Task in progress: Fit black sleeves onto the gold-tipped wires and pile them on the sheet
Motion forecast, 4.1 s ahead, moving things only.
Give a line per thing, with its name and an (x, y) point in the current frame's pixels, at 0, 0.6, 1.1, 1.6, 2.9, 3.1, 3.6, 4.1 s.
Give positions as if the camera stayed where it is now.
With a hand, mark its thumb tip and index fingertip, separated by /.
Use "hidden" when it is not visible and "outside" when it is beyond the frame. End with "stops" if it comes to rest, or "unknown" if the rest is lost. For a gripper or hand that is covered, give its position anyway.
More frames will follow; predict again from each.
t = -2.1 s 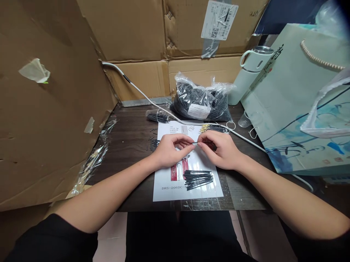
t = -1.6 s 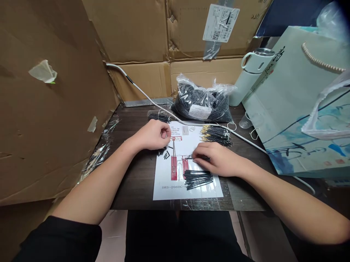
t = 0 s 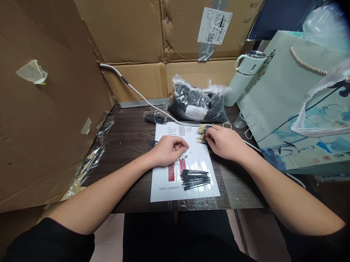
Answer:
gold-tipped black wire: (208, 140) (201, 144) (199, 148) stops
right hand: (209, 137)/(209, 139) (201, 143)/(201, 146) (200, 147)/(199, 150) (197, 150)/(197, 152) stops

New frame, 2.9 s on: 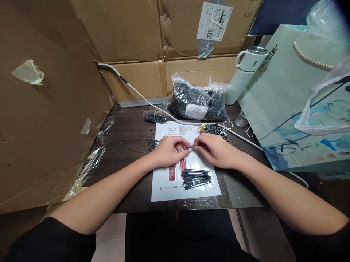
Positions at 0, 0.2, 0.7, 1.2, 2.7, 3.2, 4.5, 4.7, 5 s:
short black sleeve: (190, 148) (190, 147) (191, 147) (190, 147) (181, 196) stops
short black sleeve: hidden hidden hidden hidden (174, 145) (186, 142) (189, 144) stops
left hand: (191, 152)/(189, 149) (190, 150)/(189, 149) (190, 150)/(189, 150) (190, 150)/(189, 150) (177, 150)/(178, 151) (188, 146)/(187, 142) (191, 147)/(189, 145) stops

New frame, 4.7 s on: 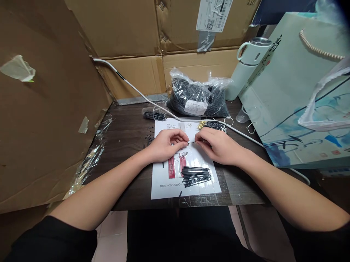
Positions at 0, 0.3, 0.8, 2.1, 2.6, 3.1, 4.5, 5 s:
short black sleeve: (180, 194) (180, 194) (180, 194) (180, 194) (180, 194) (180, 194) (185, 158) (189, 145)
left hand: (190, 145)/(188, 143) (191, 146)/(189, 143) (191, 147)/(189, 144) (191, 146)/(190, 145) (191, 145)/(190, 145) (191, 146)/(190, 144) (183, 164)/(185, 162) (189, 147)/(187, 146)
right hand: (199, 143)/(198, 145) (199, 144)/(198, 145) (196, 145)/(196, 146) (197, 143)/(197, 144) (198, 143)/(197, 144) (197, 143)/(197, 144) (222, 147)/(222, 148) (214, 147)/(217, 150)

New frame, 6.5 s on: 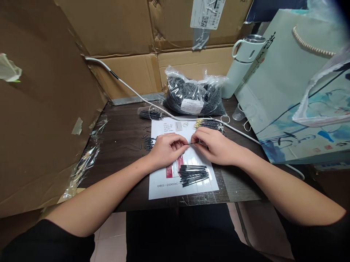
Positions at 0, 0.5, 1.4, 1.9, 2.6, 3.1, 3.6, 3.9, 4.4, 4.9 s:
short black sleeve: (188, 145) (189, 145) (189, 145) (189, 145) (185, 144) (172, 148) (172, 148) hidden hidden hidden
short black sleeve: (160, 166) (160, 166) (160, 166) (160, 166) (160, 166) (160, 166) (163, 162) (184, 145) stops
left hand: (189, 147)/(187, 147) (189, 148)/(188, 147) (189, 148)/(188, 147) (189, 148)/(188, 147) (184, 145)/(184, 146) (164, 156)/(168, 158) (166, 163)/(167, 165) (184, 147)/(182, 146) (185, 145)/(183, 144) (187, 146)/(185, 146)

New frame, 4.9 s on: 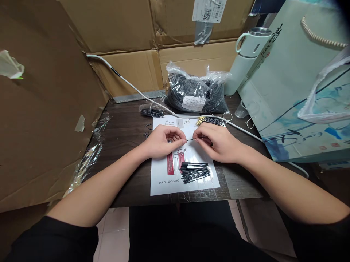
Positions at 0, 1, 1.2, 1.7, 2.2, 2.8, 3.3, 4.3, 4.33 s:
gold-tipped black wire: (197, 139) (196, 139) (196, 139) (196, 139) (195, 139) (193, 156) hidden hidden hidden
short black sleeve: hidden hidden hidden hidden hidden (175, 147) (189, 147) (190, 143) (190, 143)
short black sleeve: (187, 140) (190, 139) (190, 139) (190, 139) (188, 140) (186, 157) hidden hidden hidden
left hand: (188, 143)/(186, 143) (190, 145)/(188, 141) (190, 143)/(188, 141) (190, 143)/(188, 141) (183, 146)/(186, 139) (170, 147)/(174, 148) (186, 148)/(186, 148) (190, 145)/(190, 144) (190, 145)/(190, 144)
right hand: (199, 140)/(197, 142) (198, 140)/(196, 141) (197, 140)/(195, 142) (197, 140)/(195, 142) (197, 141)/(195, 142) (193, 156)/(194, 160) (208, 143)/(208, 147) (200, 144)/(202, 147) (200, 144)/(202, 147)

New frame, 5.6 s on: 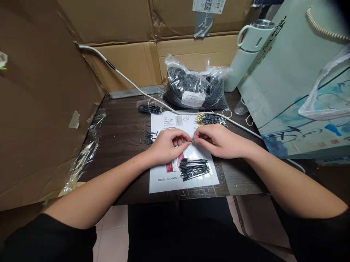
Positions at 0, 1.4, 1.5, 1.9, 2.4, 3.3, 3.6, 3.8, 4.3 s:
gold-tipped black wire: (198, 140) (197, 139) (197, 139) (197, 138) (197, 138) (191, 157) (193, 158) hidden hidden
gold-tipped black wire: hidden hidden hidden hidden hidden hidden hidden (205, 132) (208, 142)
short black sleeve: (191, 141) (191, 140) (191, 140) (192, 138) (191, 138) (185, 157) (185, 158) hidden hidden
short black sleeve: hidden hidden hidden hidden hidden (162, 137) (162, 138) (162, 139) (185, 143)
left hand: (189, 144)/(191, 144) (191, 142)/(191, 142) (191, 142)/(191, 140) (191, 141)/(190, 140) (191, 141)/(190, 140) (157, 142)/(156, 143) (158, 143)/(157, 144) (160, 143)/(158, 145) (184, 142)/(186, 144)
right hand: (197, 141)/(199, 145) (196, 141)/(197, 143) (196, 140)/(197, 143) (197, 140)/(197, 141) (197, 140)/(197, 141) (191, 156)/(190, 159) (194, 154)/(192, 159) (206, 138)/(206, 140) (209, 141)/(211, 145)

